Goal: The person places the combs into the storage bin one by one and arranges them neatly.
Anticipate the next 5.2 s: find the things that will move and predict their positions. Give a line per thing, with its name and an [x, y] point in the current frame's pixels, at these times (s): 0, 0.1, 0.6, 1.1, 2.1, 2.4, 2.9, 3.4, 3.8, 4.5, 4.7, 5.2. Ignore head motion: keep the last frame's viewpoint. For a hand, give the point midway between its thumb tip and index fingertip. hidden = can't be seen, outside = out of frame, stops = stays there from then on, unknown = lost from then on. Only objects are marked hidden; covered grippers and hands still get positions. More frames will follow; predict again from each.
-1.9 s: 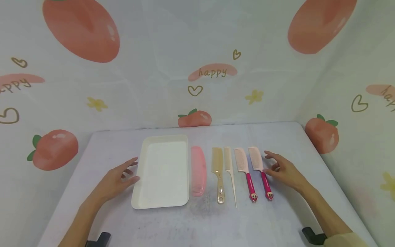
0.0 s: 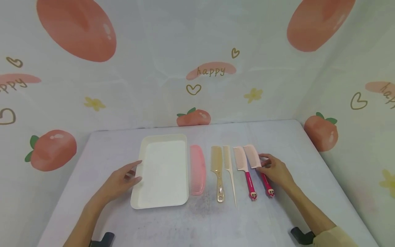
pink comb with magenta handle: [260, 170] [260, 170] [261, 169] [256, 165] [231, 163] [222, 162] [205, 163] [195, 163] [183, 167] [170, 170] [166, 170] [158, 173]
right hand: [258, 163] [258, 164] [259, 163] [254, 158] [228, 153] [218, 153] [200, 154] [190, 155] [177, 159] [163, 162] [159, 163] [153, 166]

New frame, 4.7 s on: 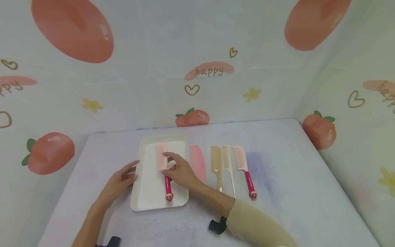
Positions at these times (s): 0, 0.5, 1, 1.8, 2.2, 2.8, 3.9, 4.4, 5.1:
pink comb with magenta handle: [165, 172] [158, 174] [154, 178] [150, 178] stops
right hand: [159, 164] [152, 167] [148, 171] [146, 169] [147, 168] [149, 169] [179, 157] [198, 154] [224, 157]

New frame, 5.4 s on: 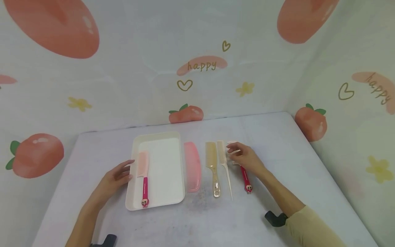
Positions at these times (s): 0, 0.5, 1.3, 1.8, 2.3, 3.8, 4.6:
pink comb with magenta handle: [241, 167] [241, 167] [241, 166] [240, 166] [240, 166] [226, 166] [206, 166]
right hand: [227, 153] [238, 156] [240, 160] [238, 160] [238, 159] [221, 160] [200, 160]

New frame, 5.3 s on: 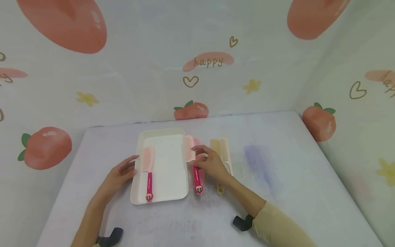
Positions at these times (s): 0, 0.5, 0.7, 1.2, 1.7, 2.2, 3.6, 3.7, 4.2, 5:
pink comb with magenta handle: [194, 163] [183, 162] [179, 163] [170, 161] [162, 163] [162, 167] [161, 171] stops
right hand: [189, 157] [178, 155] [175, 156] [165, 154] [158, 156] [158, 159] [157, 163] [157, 163] [155, 160] [176, 150]

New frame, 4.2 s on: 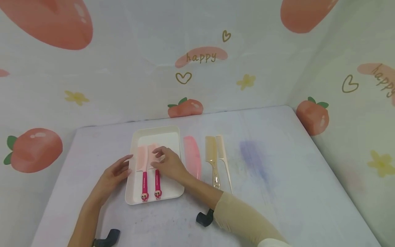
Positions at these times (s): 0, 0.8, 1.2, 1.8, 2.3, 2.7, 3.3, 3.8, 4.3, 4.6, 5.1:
right hand: [149, 159] [170, 148] [182, 146] [203, 144] [217, 145] [223, 148] [225, 153] [222, 153] [222, 156] stops

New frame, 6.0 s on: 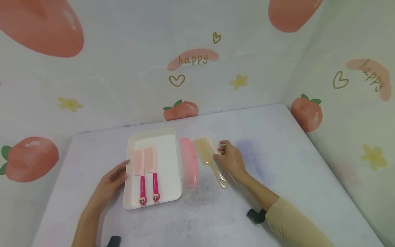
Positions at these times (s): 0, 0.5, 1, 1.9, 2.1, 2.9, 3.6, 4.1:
cream rat-tail comb: [220, 158] [219, 157] [220, 155] [223, 154] [219, 154] [195, 156] [175, 158] [166, 162]
right hand: [215, 150] [215, 151] [214, 152] [216, 148] [212, 149] [188, 153] [168, 155] [161, 157]

